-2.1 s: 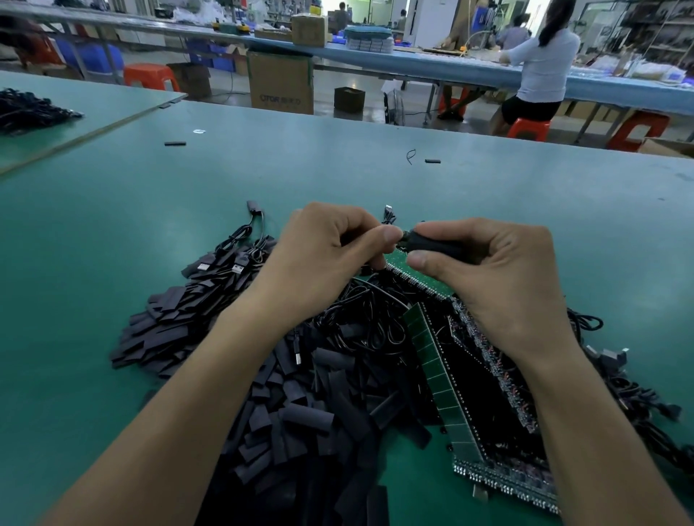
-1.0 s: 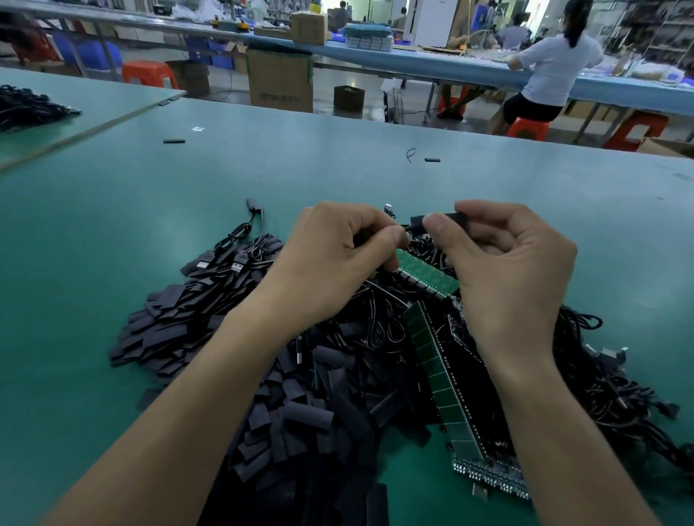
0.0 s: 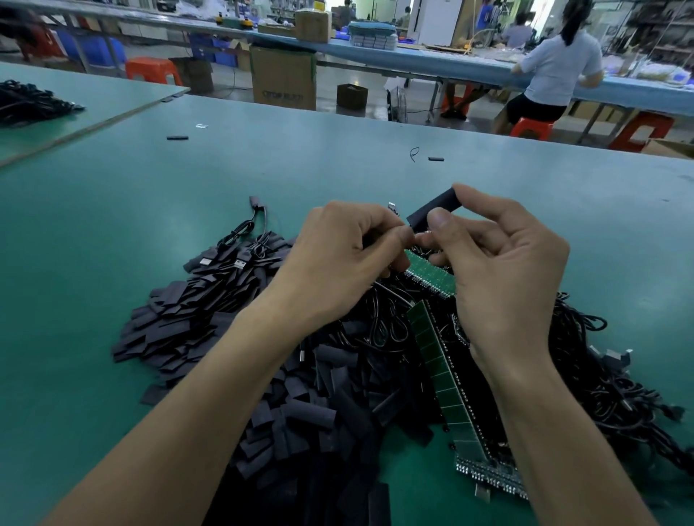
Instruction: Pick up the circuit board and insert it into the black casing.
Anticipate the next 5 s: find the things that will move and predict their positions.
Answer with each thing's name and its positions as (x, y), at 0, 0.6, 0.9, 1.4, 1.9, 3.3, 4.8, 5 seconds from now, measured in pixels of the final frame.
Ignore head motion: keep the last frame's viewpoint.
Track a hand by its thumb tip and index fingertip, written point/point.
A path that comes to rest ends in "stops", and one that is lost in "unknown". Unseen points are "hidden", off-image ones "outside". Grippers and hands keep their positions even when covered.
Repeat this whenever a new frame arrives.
black casing: (434, 210) (481, 199) (503, 195) hidden hidden hidden hidden hidden
small circuit board with black cable: (410, 229) (436, 207) (428, 208) (293, 165) (279, 192) stops
green circuit board strip with cables: (429, 275) (429, 275) (429, 275) (429, 275) (429, 275) (438, 228) (437, 103) (440, 132)
left hand: (403, 231)/(411, 247) (377, 276)/(367, 214) (364, 254)/(339, 240) (272, 175)/(276, 212) (275, 216)/(267, 191) (380, 244)/(400, 222) (367, 119)/(365, 133) (387, 144)/(382, 161)
right hand: (432, 210)/(456, 183) (478, 200)/(488, 191) (502, 196)/(515, 190) (432, 249)/(422, 226) (419, 295)/(416, 247) (463, 248)/(457, 233) (395, 286)/(386, 254) (400, 284)/(397, 273)

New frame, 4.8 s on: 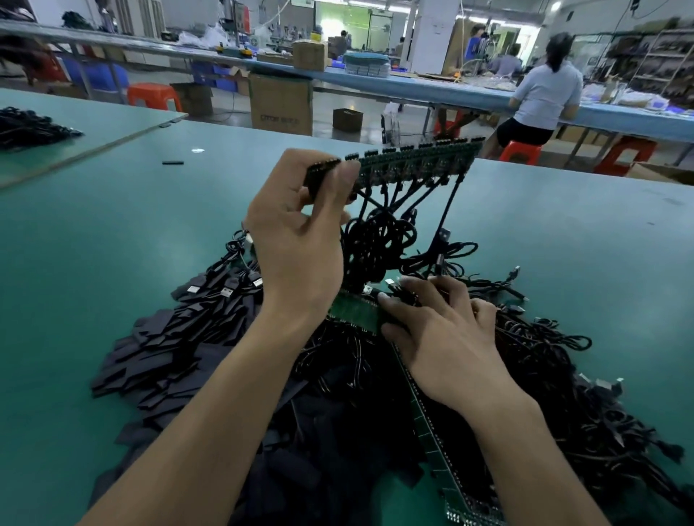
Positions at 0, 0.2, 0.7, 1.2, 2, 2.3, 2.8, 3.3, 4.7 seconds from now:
green circuit board strip with cables: (399, 165) (407, 184) (428, 270) (443, 262) (474, 256) (461, 271) (487, 299) stops
small circuit board with black cable: hidden hidden hidden (413, 256) (335, 200) (290, 145) (321, 194) (316, 183) (374, 224)
left hand: (348, 159)/(346, 172) (370, 181)/(364, 197) (423, 277)/(413, 284) (417, 253)/(417, 263) (332, 174)/(343, 195) (285, 130)/(303, 145) (320, 196)/(326, 174) (307, 186)/(317, 174) (370, 231)/(376, 212)
right hand: (382, 315)/(374, 282) (388, 314)/(385, 302) (413, 269)/(411, 252) (424, 256)/(430, 269) (448, 246)/(452, 256) (439, 269)/(439, 255) (352, 313)/(342, 294) (252, 369)/(269, 350) (403, 233)/(412, 199)

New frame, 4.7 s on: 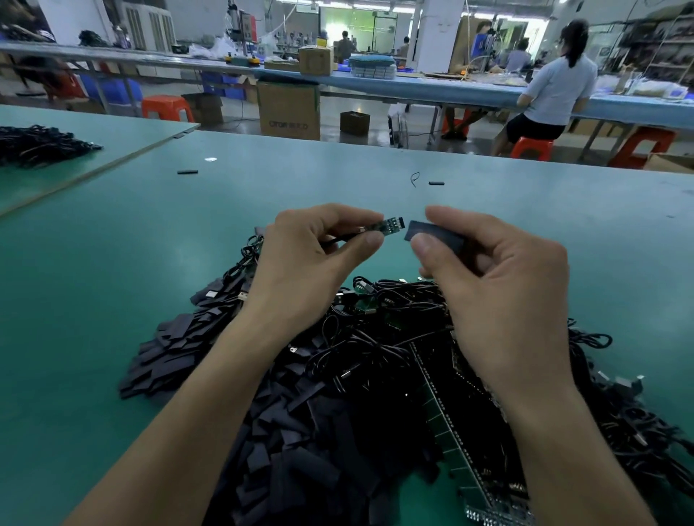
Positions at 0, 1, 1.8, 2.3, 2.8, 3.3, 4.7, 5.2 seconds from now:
small circuit board with black cable: (385, 227) (359, 194) (314, 168) (326, 178) (384, 211) (392, 210) (393, 226) (400, 234)
black casing: hidden hidden hidden (306, 338) (409, 260) (409, 252) (446, 230) (442, 236)
left hand: (381, 234)/(387, 215) (357, 199)/(359, 188) (307, 173)/(308, 158) (323, 179)/(325, 168) (377, 215)/(383, 203) (391, 222)/(388, 208) (393, 238)/(391, 221) (396, 249)/(397, 233)
right hand: (414, 235)/(422, 201) (390, 282)/(378, 251) (271, 370)/(267, 367) (274, 347)/(298, 341) (387, 265)/(375, 245) (389, 252)/(401, 220) (424, 231)/(446, 205) (423, 240)/(443, 212)

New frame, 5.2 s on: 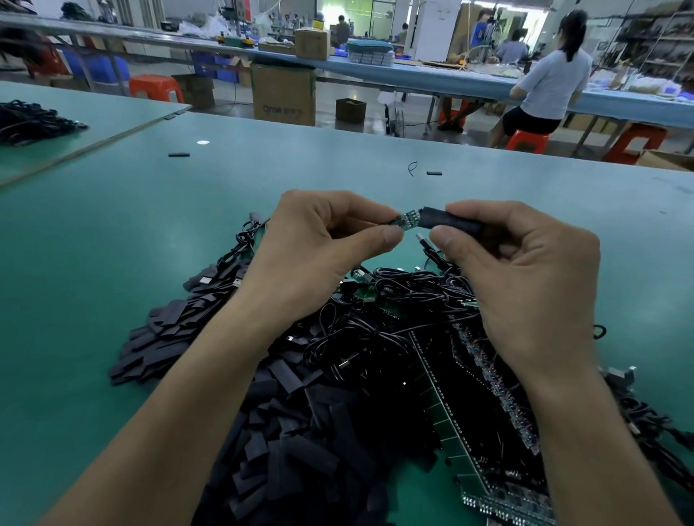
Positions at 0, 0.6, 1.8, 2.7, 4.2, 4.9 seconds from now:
small circuit board with black cable: (406, 220) (400, 248) (408, 248) (407, 247) (403, 258) (272, 217)
black casing: (450, 222) (434, 249) (447, 248) (441, 249) (458, 223) hidden
left hand: (400, 235)/(403, 219) (418, 254)/(397, 233) (401, 247)/(399, 264) (399, 248)/(401, 260) (394, 292)/(384, 290) (268, 240)/(262, 230)
right hand: (429, 226)/(452, 197) (414, 254)/(417, 233) (409, 254)/(419, 221) (408, 250)/(417, 224) (462, 218)/(479, 201) (424, 362)/(426, 264)

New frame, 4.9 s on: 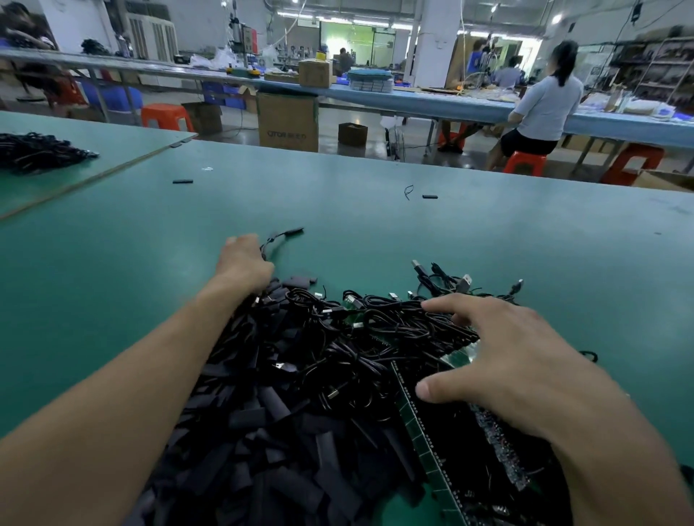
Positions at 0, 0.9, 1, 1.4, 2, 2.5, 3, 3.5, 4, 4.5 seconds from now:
green circuit board strip with cables: (464, 355) (439, 290) (438, 293) (431, 309) (452, 287) (448, 307) (442, 335) stops
small circuit board with black cable: (268, 243) (288, 274) stops
small circuit board with black cable: hidden hidden hidden (393, 304) (224, 171) (272, 185) (297, 188) (339, 211) (388, 252) (395, 258)
black casing: hidden hidden hidden hidden hidden hidden hidden (372, 274) (434, 262) (436, 265)
left hand: (263, 265)/(257, 255) (423, 305)/(406, 294) (417, 300)/(404, 291) (404, 318)/(392, 313) (233, 169)/(233, 175) (268, 193)/(282, 176) (288, 197)/(289, 192) (322, 210)/(332, 205) (372, 251)/(378, 247) (382, 258)/(384, 256)
right hand: (406, 392)/(410, 293) (413, 291)/(420, 289) (406, 295)/(415, 296) (392, 316)/(401, 318) (441, 287)/(453, 297) (375, 327)/(391, 270) (260, 397)/(276, 380) (365, 288)/(379, 293) (420, 260)/(415, 239) (412, 268)/(421, 241)

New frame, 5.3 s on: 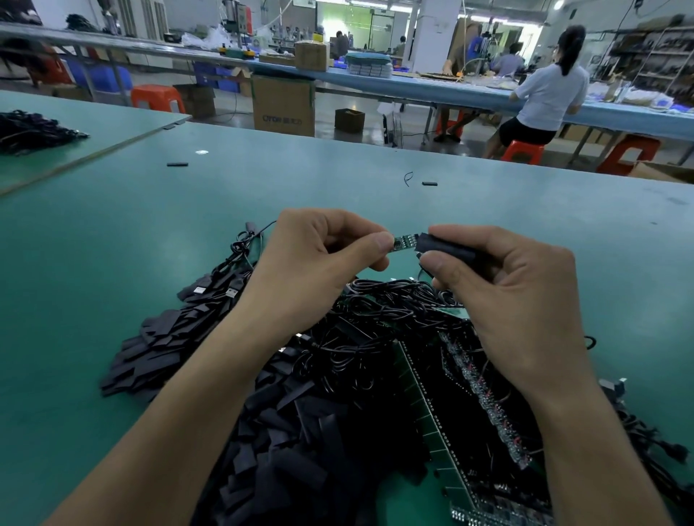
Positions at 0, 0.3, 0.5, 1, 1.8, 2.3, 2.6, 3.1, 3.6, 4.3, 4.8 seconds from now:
green circuit board strip with cables: (458, 312) (458, 312) (458, 312) (458, 312) (458, 312) (458, 312) (458, 312) (458, 312) (458, 312) (458, 312) (455, 277)
small circuit board with black cable: (402, 243) (404, 243) (404, 248) (403, 266) (402, 262) (404, 263) (409, 257) (417, 268) (427, 275) (287, 244) (294, 249)
black casing: (447, 248) (447, 248) (447, 252) (438, 271) (436, 265) (438, 261) (434, 240) (440, 238) (479, 230) hidden hidden
left hand: (388, 236)/(392, 241) (392, 239)/(393, 244) (391, 242)/(393, 246) (405, 261)/(377, 264) (395, 260)/(394, 277) (395, 268)/(398, 283) (401, 263)/(404, 280) (415, 269)/(418, 281) (431, 349)/(420, 318) (289, 246)/(275, 246) (444, 294)/(442, 276)
right hand: (421, 255)/(431, 223) (423, 253)/(431, 228) (421, 259)/(430, 228) (406, 274)/(407, 252) (409, 266)/(409, 244) (411, 262)/(423, 222) (439, 230)/(455, 213) (441, 227)/(458, 203) (480, 225)/(498, 207) (428, 349)/(407, 292) (426, 293)/(449, 286)

